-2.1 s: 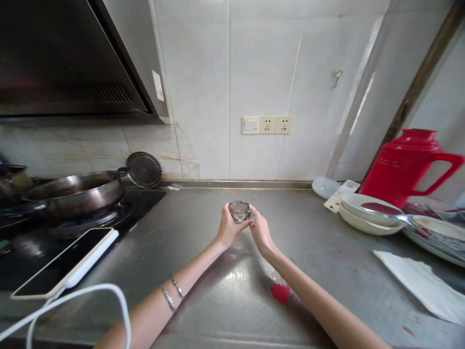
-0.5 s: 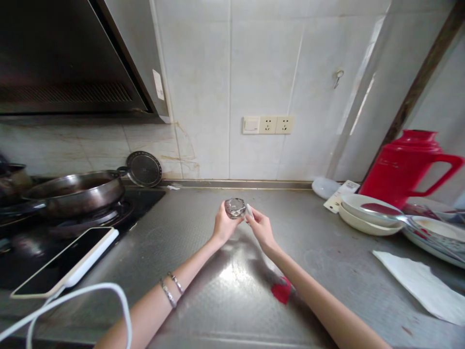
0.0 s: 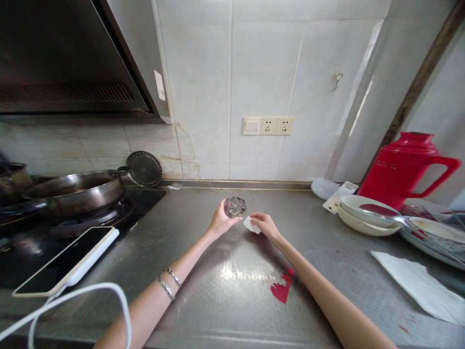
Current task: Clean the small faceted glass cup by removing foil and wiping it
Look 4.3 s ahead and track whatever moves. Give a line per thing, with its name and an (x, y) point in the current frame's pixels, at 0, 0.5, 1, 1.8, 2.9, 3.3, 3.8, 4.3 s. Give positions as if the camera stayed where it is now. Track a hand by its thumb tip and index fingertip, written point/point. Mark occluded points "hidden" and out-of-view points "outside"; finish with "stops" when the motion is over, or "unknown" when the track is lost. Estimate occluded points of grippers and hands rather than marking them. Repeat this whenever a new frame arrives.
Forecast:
small faceted glass cup: (235, 207) (237, 211) (243, 217) (243, 224) (321, 239) (320, 242) stops
left hand: (242, 219)/(230, 200) (243, 225)/(234, 203) (247, 233)/(243, 208) (244, 243)/(242, 220) (328, 262)/(316, 234) (325, 264)/(316, 236) (324, 265)/(314, 239) (323, 266)/(312, 240)
right hand: (252, 221)/(249, 219) (253, 219)/(248, 211) (250, 228)/(242, 212) (245, 241)/(241, 218) (328, 257)/(314, 231) (327, 261)/(314, 234) stops

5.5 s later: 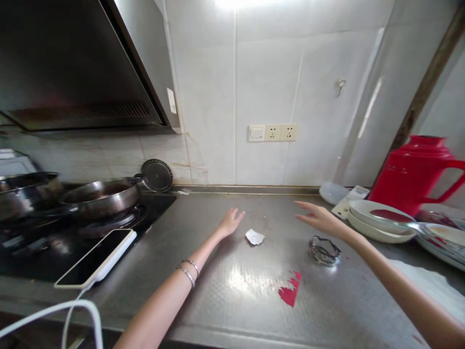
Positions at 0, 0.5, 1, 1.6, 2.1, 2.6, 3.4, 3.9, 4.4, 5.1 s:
small faceted glass cup: (325, 251) (325, 251) (325, 251) (325, 251) (325, 251) (325, 251) (323, 249) (319, 245) (264, 220) (187, 224)
left hand: (244, 213)/(239, 211) (209, 218)/(212, 217) (211, 224)/(213, 219) (211, 224)/(213, 219) (218, 219)/(218, 215) (284, 252)/(277, 232) (328, 272)/(317, 245) (324, 264)/(314, 239) (263, 232)/(260, 212) (185, 235)/(186, 220)
right hand: (296, 215)/(292, 202) (263, 230)/(263, 222) (265, 232)/(268, 225) (264, 232)/(267, 225) (271, 225)/(265, 215) (331, 255)/(325, 220) (329, 263)/(324, 227) (324, 259)/(322, 224) (266, 231)/(266, 200) (187, 239)/(193, 205)

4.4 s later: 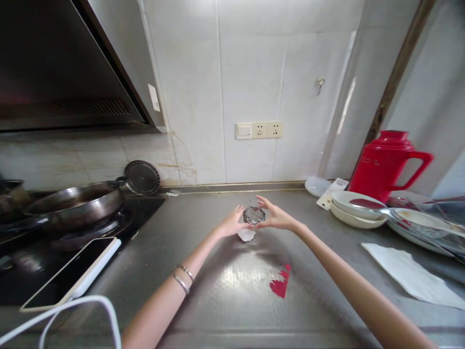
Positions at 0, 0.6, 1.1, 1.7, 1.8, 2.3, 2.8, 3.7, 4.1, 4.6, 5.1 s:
small faceted glass cup: (254, 216) (177, 227) (170, 234) stops
small white tissue: (246, 235) (246, 235) (246, 235) (246, 235) (246, 235) (246, 235) (246, 235) (210, 224) (173, 240) stops
left hand: (254, 228)/(250, 209) (176, 238)/(176, 222) unknown
right hand: (257, 227)/(256, 196) (177, 242)/(182, 206) (170, 247)/(177, 212) (169, 249)/(177, 213) (170, 248)/(178, 212) (233, 215)/(228, 211) (253, 233)/(250, 221) (217, 229)/(220, 230) (185, 235)/(184, 235) (183, 237)/(183, 238) (181, 246)/(179, 226)

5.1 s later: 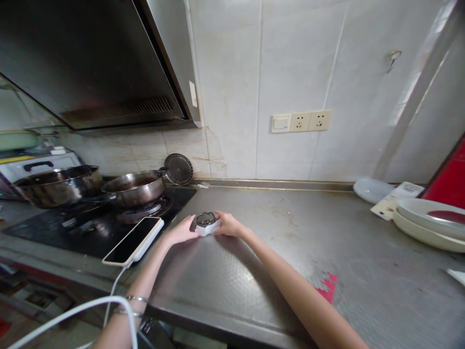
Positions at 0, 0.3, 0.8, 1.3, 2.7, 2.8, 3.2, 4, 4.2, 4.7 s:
small faceted glass cup: (206, 222) (206, 221) (206, 221) (214, 214) (286, 225) stops
small white tissue: (208, 230) (207, 229) (208, 228) (216, 221) (288, 233) stops
left hand: (200, 233)/(201, 220) (203, 235)/(200, 216) (202, 231)/(207, 216) (208, 226)/(214, 212) (280, 235)/(282, 217) (279, 235)/(282, 218) (279, 236)/(282, 219) stops
right hand: (214, 233)/(211, 215) (211, 234)/(208, 216) (211, 232)/(208, 216) (218, 226)/(215, 212) (293, 236)/(286, 220) (293, 236)/(285, 220) (293, 237)/(285, 221) (291, 240)/(285, 222) stops

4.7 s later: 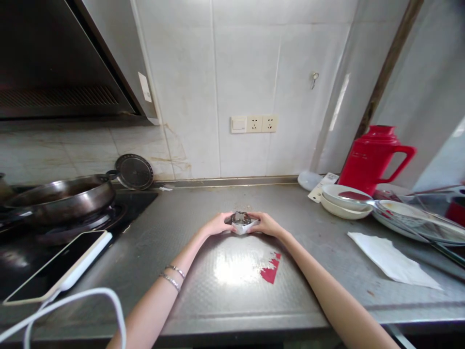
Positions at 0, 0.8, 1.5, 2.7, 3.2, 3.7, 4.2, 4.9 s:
small white tissue: (244, 229) (251, 220) (239, 210) (239, 217) (239, 221) stops
left hand: (236, 232)/(241, 217) (233, 217)/(230, 200) (229, 209)/(234, 205) (246, 233)/(233, 208) (246, 234)/(239, 213) stops
right hand: (247, 232)/(242, 216) (253, 213)/(256, 217) (243, 211)/(243, 216) (246, 217)/(241, 219) (246, 226)/(244, 231) (242, 223)/(245, 233) (237, 219)/(243, 228) (237, 219)/(243, 227)

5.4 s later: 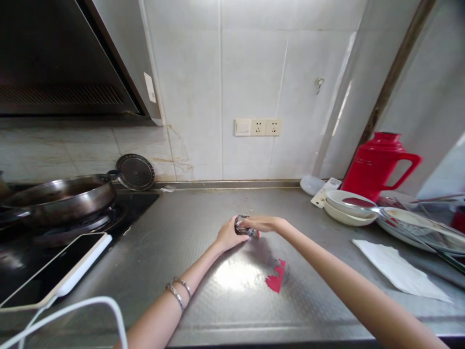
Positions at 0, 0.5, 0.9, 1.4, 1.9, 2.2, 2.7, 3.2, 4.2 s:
small faceted glass cup: (243, 226) (243, 226) (242, 225) (242, 225) (243, 226) (243, 225) (233, 226) (232, 220) (237, 215)
small white tissue: (241, 227) (243, 227) (242, 227) (243, 225) (244, 227) (246, 226) (236, 226) (233, 222) (240, 217)

